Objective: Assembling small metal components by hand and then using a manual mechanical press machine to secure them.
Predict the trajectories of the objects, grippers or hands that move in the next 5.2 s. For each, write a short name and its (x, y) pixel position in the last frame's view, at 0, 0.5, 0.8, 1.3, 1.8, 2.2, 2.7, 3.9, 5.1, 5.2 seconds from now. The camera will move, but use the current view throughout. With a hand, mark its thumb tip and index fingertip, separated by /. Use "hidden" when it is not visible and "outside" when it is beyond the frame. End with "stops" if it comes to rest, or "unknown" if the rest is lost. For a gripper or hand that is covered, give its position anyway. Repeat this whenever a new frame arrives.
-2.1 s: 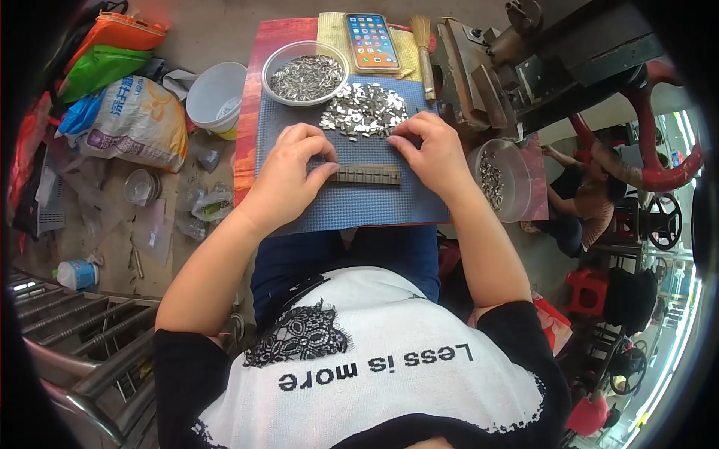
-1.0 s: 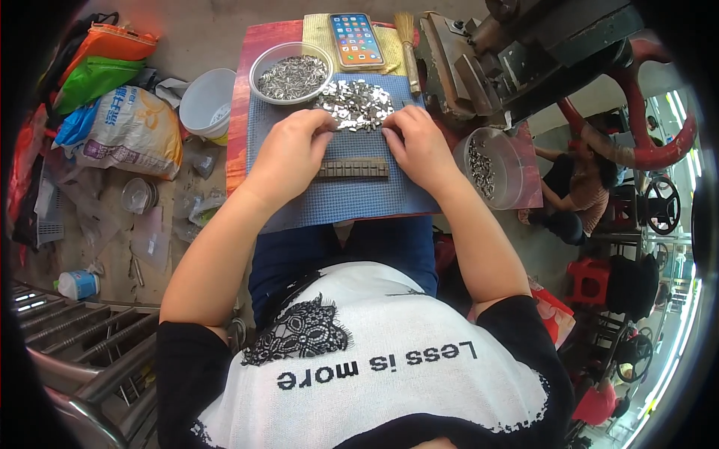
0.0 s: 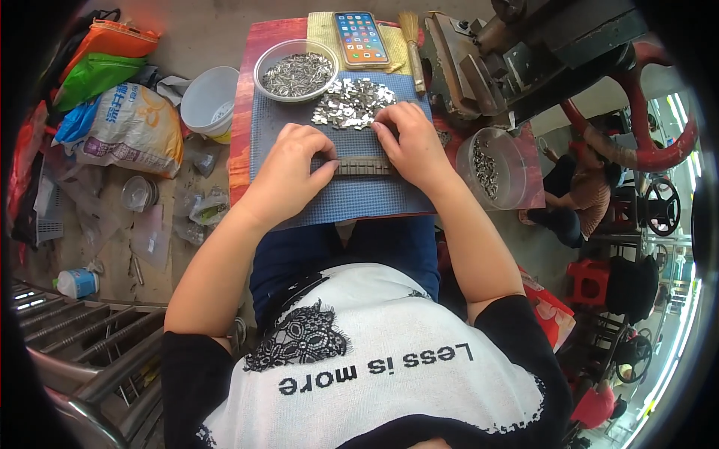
left hand: (330, 166)/(329, 156) (348, 135)/(350, 125) (353, 124)/(354, 112) (327, 145)/(325, 140) (337, 166)/(337, 160) (360, 132)/(358, 126) (348, 121)/(349, 111) (323, 173)/(322, 159) (284, 87)/(272, 75) (290, 91)/(272, 75)
right hand: (376, 130)/(381, 124) (385, 144)/(391, 139) (372, 167)/(376, 157) (384, 131)/(389, 131) (380, 128)/(385, 127) (383, 133)/(389, 130) (373, 160)/(373, 151) (385, 177)/(386, 158) (408, 173)/(404, 163) (407, 171)/(404, 162)

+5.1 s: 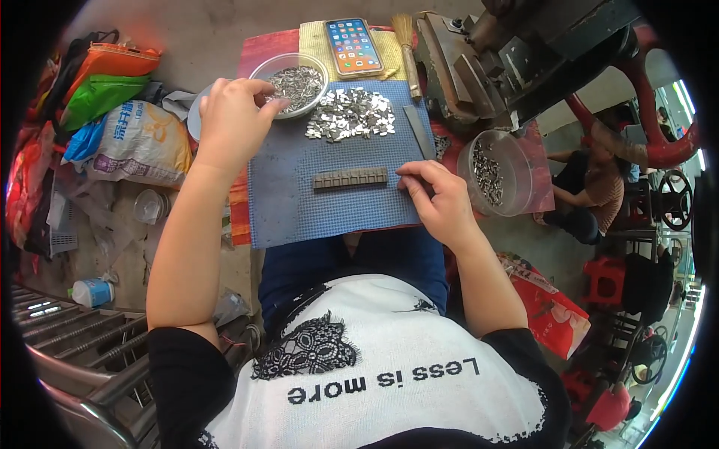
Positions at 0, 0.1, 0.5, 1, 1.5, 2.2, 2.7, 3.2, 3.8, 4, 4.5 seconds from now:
left hand: (276, 103)/(264, 91) (282, 106)/(264, 90) (286, 112)/(271, 101) (307, 96)/(312, 89) (285, 95)/(289, 90) (289, 89)/(293, 78) (289, 84)/(294, 72) (282, 76)/(282, 71) (282, 75)/(276, 75) (290, 74)/(289, 71) (286, 74)/(283, 73)
right hand: (406, 182)/(402, 172) (405, 181)/(401, 171) (403, 184)/(400, 174) (405, 181)/(401, 172) (406, 166)/(401, 156) (281, 80)/(293, 84) (278, 73)/(296, 76) (281, 68)/(289, 69) (283, 73)/(293, 76) (283, 64)/(290, 68) (283, 65)/(288, 70)

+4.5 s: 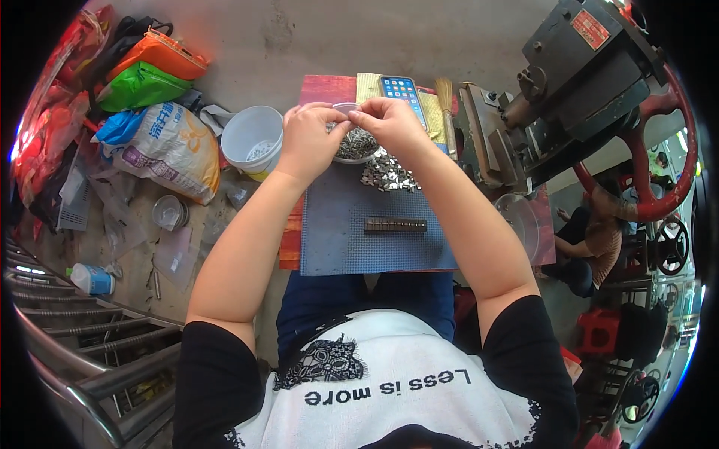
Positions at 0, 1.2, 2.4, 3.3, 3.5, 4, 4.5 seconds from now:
left hand: (350, 124)/(346, 121) (350, 127)/(348, 121) (350, 128)/(337, 118) (371, 229)/(356, 217) stops
right hand: (348, 114)/(350, 119) (352, 117)/(355, 119) (348, 113)/(352, 117) (371, 210)/(374, 207) (371, 213)/(374, 207) stops

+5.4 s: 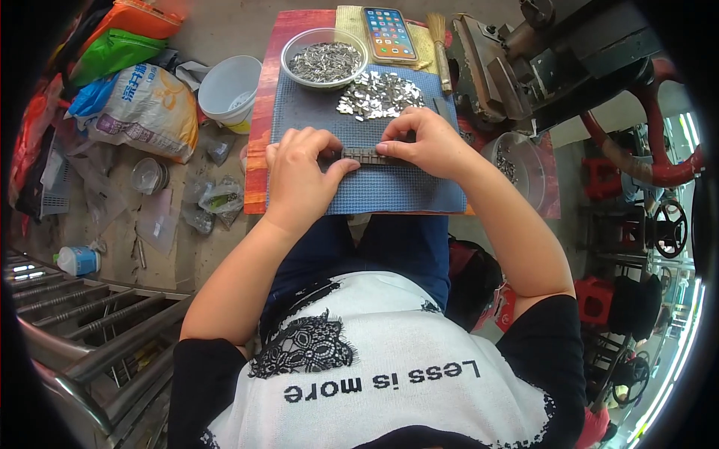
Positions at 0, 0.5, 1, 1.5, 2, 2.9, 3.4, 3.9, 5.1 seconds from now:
slotted dark metal jig bar: (368, 157) (377, 157) (379, 158) (379, 158) (379, 158) (380, 161) (378, 162) (376, 165) (494, 92)
flat grey metal strip: (443, 110) (443, 110) (443, 110) (443, 110) (443, 110) (444, 117) (390, 151) (381, 157) (510, 84)
left hand: (353, 165)/(336, 156) (352, 165)/(336, 155) (329, 141)/(336, 130) (322, 125)/(330, 120) (326, 116)/(319, 112) (347, 162)/(341, 150) (350, 150)/(348, 147) (353, 163)/(346, 152) (507, 126)/(485, 43)
right hand: (378, 151)/(385, 144) (406, 156)/(409, 148) (396, 113)/(401, 114) (411, 118)/(413, 115) (413, 161)/(416, 157) (440, 132)/(453, 136) (407, 164)/(406, 146) (397, 173)/(395, 154) (528, 90)/(525, 93)

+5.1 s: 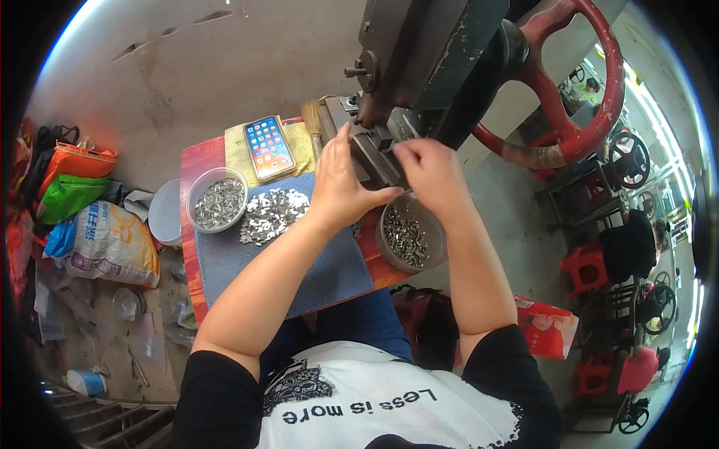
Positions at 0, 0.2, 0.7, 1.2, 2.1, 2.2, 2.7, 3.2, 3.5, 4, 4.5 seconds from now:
slotted dark metal jig bar: (370, 165) (372, 163) (371, 162) (364, 137) (371, 164) (372, 164) (374, 163) (417, 194) (429, 197) (304, 251) (293, 268)
flat grey metal strip: (367, 161) (370, 158) (369, 157) (363, 132) (369, 161) (369, 160) (372, 160) (398, 219) (328, 225) (322, 211) (322, 211)
left hand: (391, 192)/(344, 123) (394, 194)/(344, 123) (396, 194)/(341, 117) (384, 163)/(332, 90) (394, 195)/(334, 116) (395, 195)/(335, 117) (395, 197)/(340, 114) (402, 253)/(389, 164) (339, 245)/(315, 191) (270, 221)/(260, 229) (267, 271)/(261, 260)
right hand: (395, 151)/(398, 151) (397, 143)/(400, 153) (535, 146)/(540, 151) (589, 95)/(592, 102) (547, 136)/(550, 141) (543, 143)/(550, 150) (401, 165)/(399, 149) (424, 212)/(428, 208) (433, 187)/(419, 192) (310, 264)/(309, 242) (292, 224)/(293, 220)

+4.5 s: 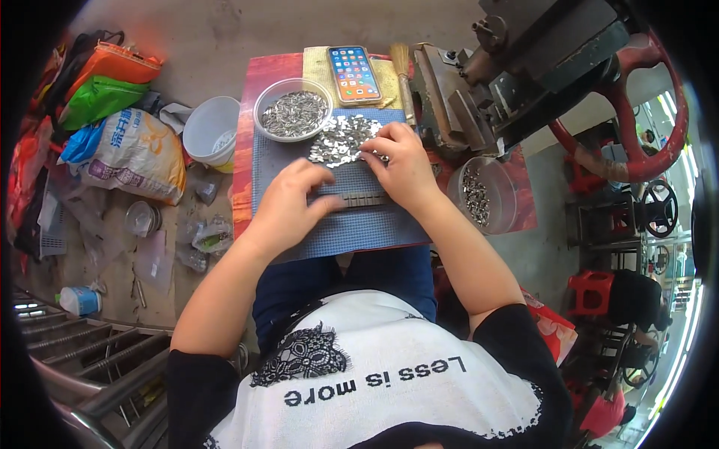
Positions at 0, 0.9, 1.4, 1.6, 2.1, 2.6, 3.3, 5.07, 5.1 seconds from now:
left hand: (331, 197)/(326, 184) (323, 168)/(320, 163) (323, 195)/(320, 190) (325, 202)/(320, 195) (332, 168)/(330, 163) (337, 197)/(332, 189) (339, 162)/(336, 156) stops
right hand: (367, 155)/(369, 151) (389, 199)/(389, 191) (371, 169)/(376, 163) (377, 199)/(380, 192) (377, 203)/(380, 195) (368, 167)/(373, 161) (375, 193)/(377, 184) (362, 173)/(364, 169) (359, 170)/(361, 166)

